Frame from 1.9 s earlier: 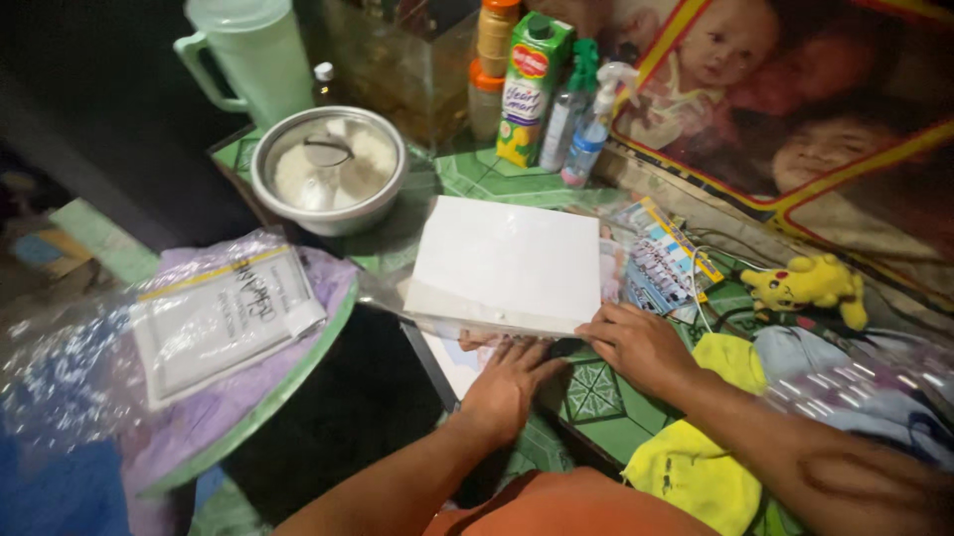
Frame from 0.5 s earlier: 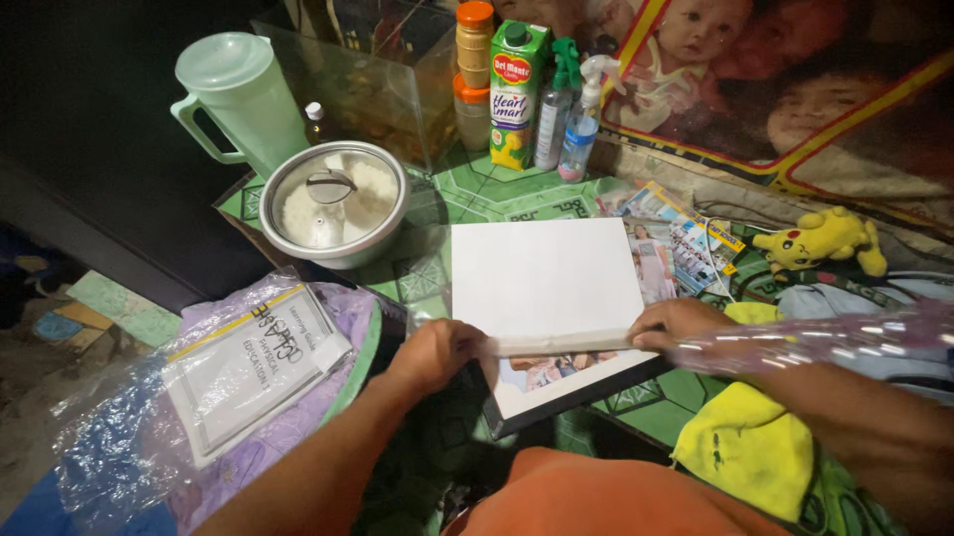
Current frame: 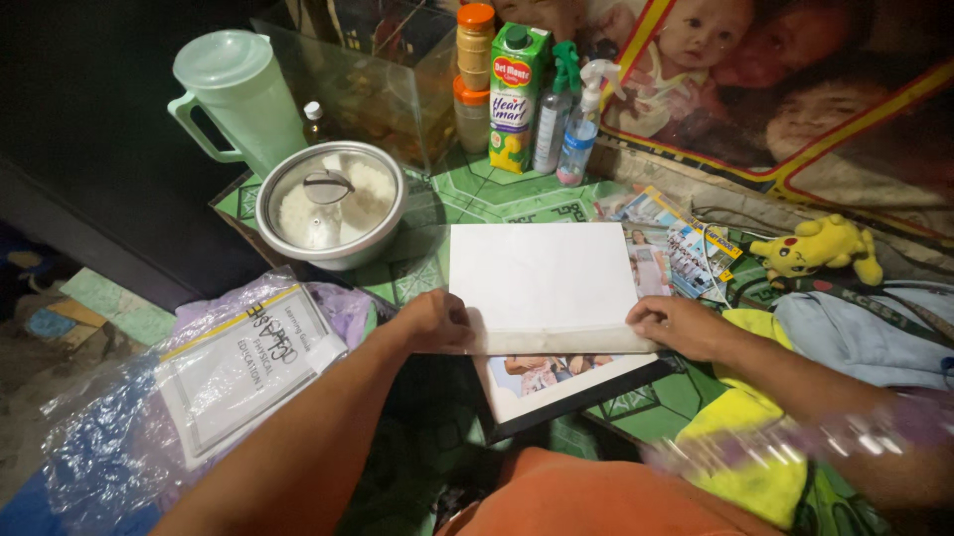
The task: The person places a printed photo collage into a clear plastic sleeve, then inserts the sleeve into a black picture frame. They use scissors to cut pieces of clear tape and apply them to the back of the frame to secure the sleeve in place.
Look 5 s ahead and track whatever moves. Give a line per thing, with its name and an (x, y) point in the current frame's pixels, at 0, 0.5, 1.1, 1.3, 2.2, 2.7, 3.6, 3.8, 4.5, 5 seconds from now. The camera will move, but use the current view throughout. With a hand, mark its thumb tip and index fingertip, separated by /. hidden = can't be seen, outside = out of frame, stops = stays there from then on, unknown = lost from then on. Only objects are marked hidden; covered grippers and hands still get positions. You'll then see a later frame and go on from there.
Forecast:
left hand: (466, 340)/(457, 329) (461, 334)/(459, 324) (461, 326)/(464, 314) (462, 327)/(456, 309) (459, 332)/(444, 315) (422, 329)/(411, 327) (423, 325)/(414, 315) (410, 308)/(406, 300) (539, 391)/(543, 336) (536, 386)/(518, 329)
right hand: (635, 331)/(632, 324) (642, 335)/(633, 329) (622, 335)/(623, 331) (622, 337)/(624, 328) (629, 342)/(630, 326) (625, 343)/(624, 326) (635, 348)/(588, 324) (637, 362)/(585, 322) (638, 377)/(607, 327) (644, 385)/(613, 329)

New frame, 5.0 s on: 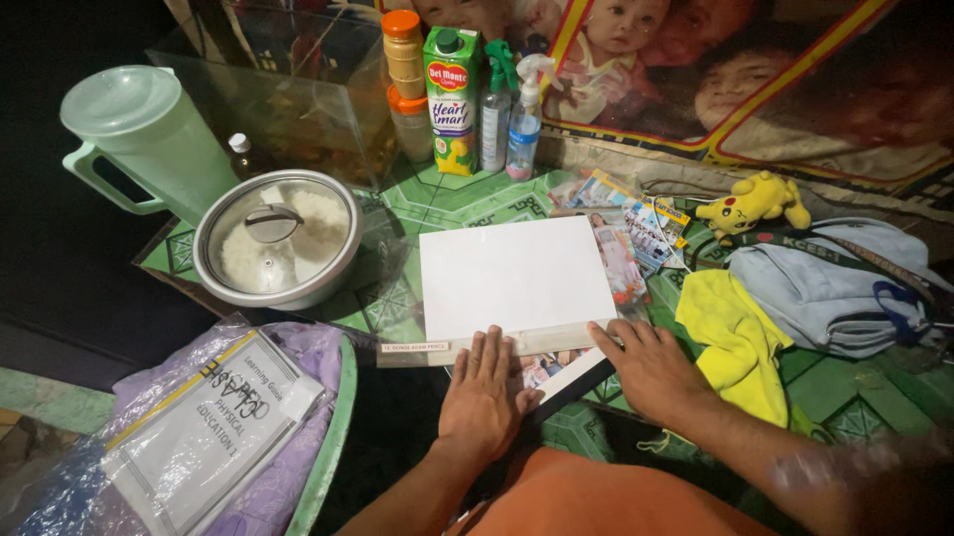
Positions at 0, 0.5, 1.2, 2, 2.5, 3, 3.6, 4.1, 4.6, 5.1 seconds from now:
photo collage sheet in clear plastic sleeve: (516, 287) (516, 286) (515, 286) (514, 286) (509, 286) (507, 260) (534, 215) (529, 249) (521, 257) (528, 228)
left hand: (531, 393)/(502, 338) (505, 388)/(472, 335) (532, 399)/(508, 341) (508, 397)/(482, 340) (462, 368)/(470, 351) (466, 296)/(461, 287) (445, 116)/(453, 105) (442, 164)/(447, 155) (438, 176)/(444, 166) (468, 282)/(470, 266)
right hand: (633, 370)/(594, 321) (635, 370)/(595, 320) (584, 381)/(554, 331) (606, 374)/(601, 323) (616, 359)/(599, 317) (604, 310)/(599, 287) (676, 141)/(669, 114) (655, 186)/(648, 169) (646, 194)/(632, 182) (668, 233)/(666, 220)

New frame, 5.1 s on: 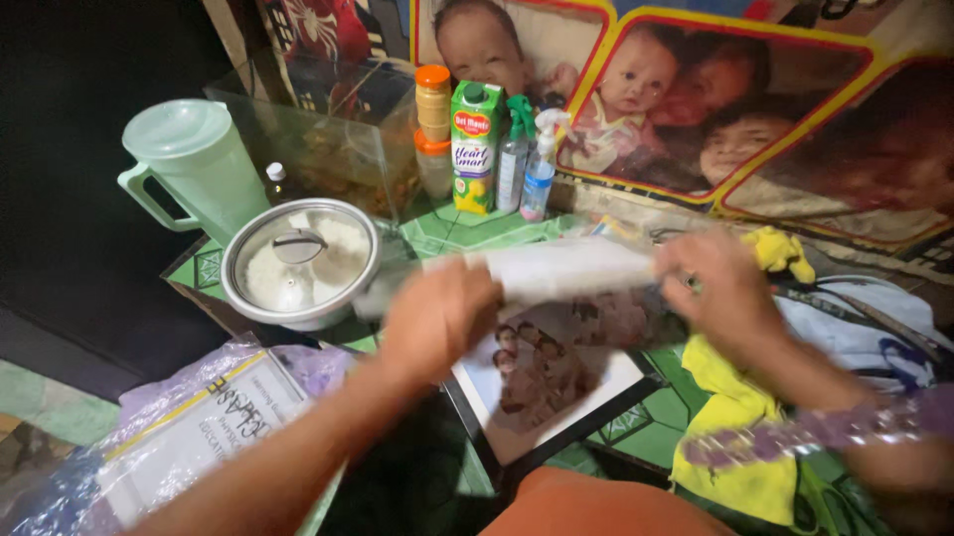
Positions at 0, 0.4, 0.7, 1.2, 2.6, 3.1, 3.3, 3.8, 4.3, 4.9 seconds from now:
photo collage sheet in clear plastic sleeve: (544, 271) (535, 342) (536, 346) (542, 348) (536, 344) (524, 345) (532, 342) (532, 344) (559, 347) (540, 337)
yellow cloth: (733, 424) (733, 424) (733, 424) (733, 424) (863, 263) (817, 306) stops
roll of clear tape: hidden hidden hidden hidden (708, 433) (708, 433) (708, 433) (708, 433) (686, 413) (599, 404)
green-handled scissors: (814, 490) (814, 490) (814, 490) (814, 490) (814, 490) (806, 472) (803, 466) (829, 481) (854, 496) hidden
left hand: (488, 316)/(491, 302) (503, 435)/(506, 418) (511, 429)/(518, 417) (538, 397)/(542, 393) (533, 399)/(534, 394) (531, 407)/(525, 398) (520, 412)/(532, 394) (538, 414)/(530, 410) (581, 400)/(572, 406) (578, 407)/(582, 384)
right hand: (673, 283)/(670, 271) (649, 403)/(628, 372) (645, 412)/(631, 378) (701, 433)/(693, 412) outside (765, 456)/(756, 434) (804, 479)/(804, 460) (726, 435)/(731, 404) (719, 408)/(702, 376) (607, 405)/(603, 384)

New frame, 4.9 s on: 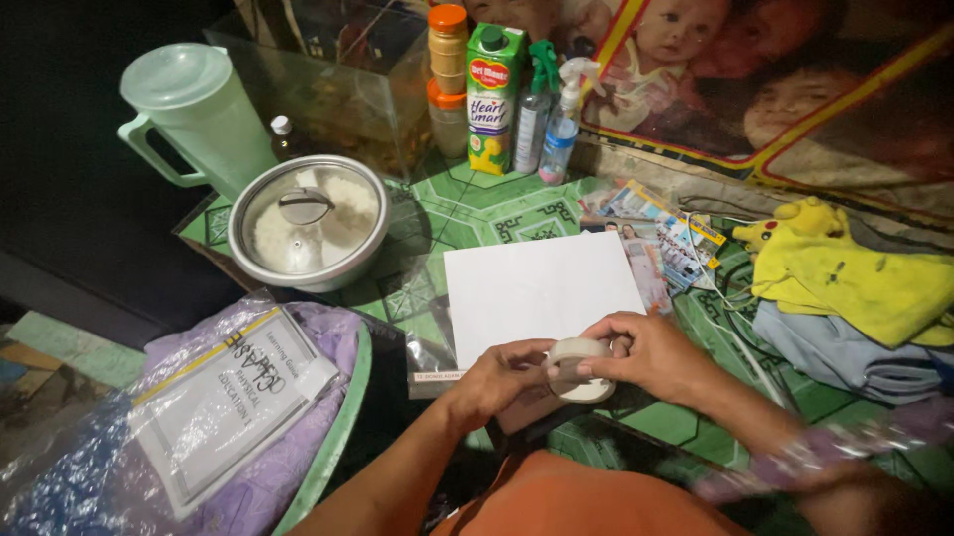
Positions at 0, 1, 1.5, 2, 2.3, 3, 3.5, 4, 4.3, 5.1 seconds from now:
roll of clear tape: (578, 369) (537, 365) (539, 363) (531, 374) (543, 367) (536, 354) (537, 358) stops
left hand: (553, 373)/(563, 348) (520, 377)/(525, 356) (505, 342)/(525, 361) (510, 355)/(520, 332) (512, 359)/(526, 337) (514, 370)/(519, 349) stops
right hand: (584, 373)/(582, 350) (577, 337)/(569, 327) (567, 352)/(537, 332) (537, 343)/(514, 333) (534, 336)/(524, 333) (554, 330)/(545, 332) (553, 346)/(545, 341) (558, 360)/(541, 354) (558, 367)/(547, 373) (561, 360)/(545, 364)

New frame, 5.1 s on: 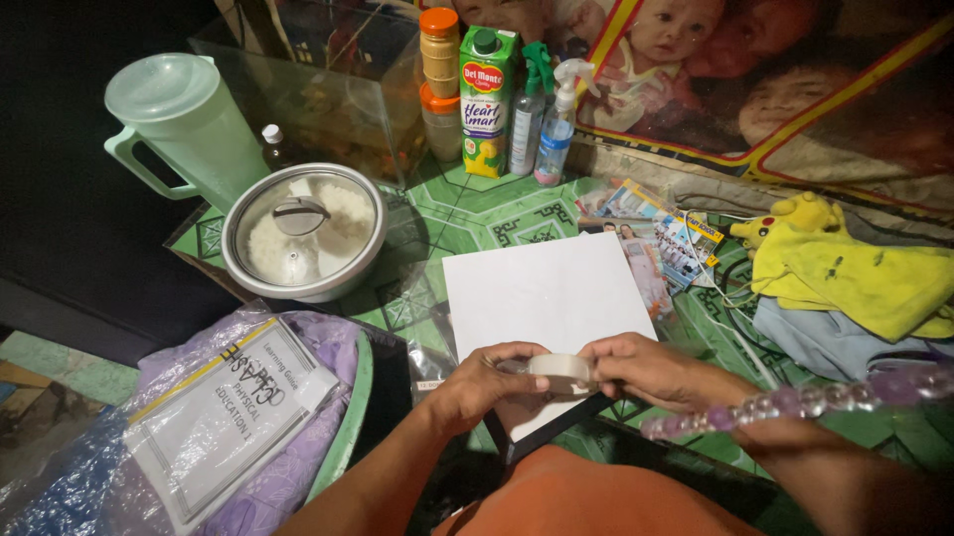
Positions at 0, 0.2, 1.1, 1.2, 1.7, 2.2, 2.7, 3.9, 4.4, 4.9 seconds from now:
photo collage sheet in clear plastic sleeve: (547, 305) (547, 305) (547, 305) (547, 305) (547, 305) (547, 305) (547, 305) (547, 305) (547, 322) (549, 326)
roll of clear tape: (562, 374) (565, 371) (556, 396) (549, 390) (537, 375) (565, 422) (575, 413) (574, 402) stops
left hand: (545, 385)/(550, 359) (543, 380)/(548, 356) (538, 370)/(549, 371) (535, 368)/(545, 377) (531, 380)/(531, 372) (558, 436)/(537, 436) (553, 404)/(538, 404) (602, 420)/(556, 426) (598, 420)/(540, 418) (598, 421)/(573, 435)
right hand: (588, 371)/(570, 374) (598, 362)/(578, 348) (587, 369)/(590, 357) (593, 368)/(597, 356) (575, 329)/(584, 336) (567, 364)/(581, 366) (561, 363)/(571, 360) (553, 359)/(560, 352) (551, 354)/(559, 339) (552, 373)/(562, 341)

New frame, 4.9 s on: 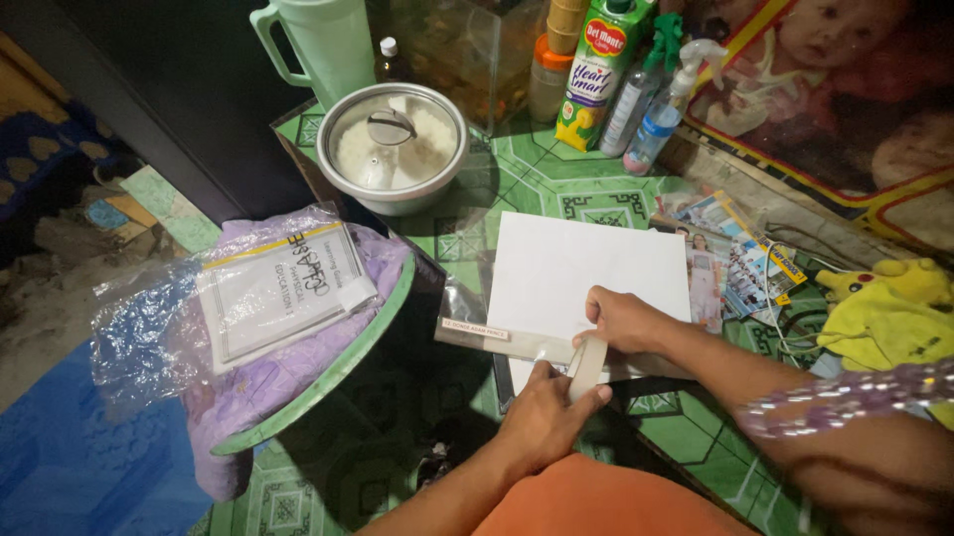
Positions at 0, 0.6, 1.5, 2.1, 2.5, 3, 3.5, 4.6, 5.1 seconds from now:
photo collage sheet in clear plastic sleeve: (587, 298) (603, 285) (607, 289) (629, 294) (619, 290) (630, 293) (629, 296) (613, 292) (615, 294)
roll of clear tape: (586, 369) (585, 358) (579, 375) (594, 387) (583, 387) (585, 391) (582, 396) (567, 399) (568, 400)
green-handled scissors: hidden hidden hidden outside (861, 530) outside (755, 415) (693, 388) (691, 389)
left hand: (604, 393)/(576, 402) (599, 388)/(580, 389) (595, 330)/(570, 343) (612, 335)/(624, 362) (599, 337)/(582, 360) (608, 353)/(587, 361) (601, 352)/(588, 358) (586, 379)/(563, 347) (590, 382)/(567, 347)
right hand: (575, 344)/(595, 319) (600, 326)/(599, 312) (604, 325)/(610, 320) outside/(840, 529) outside/(874, 524) outside (738, 416)/(707, 435) (683, 402)/(671, 416) (684, 408)/(665, 417)

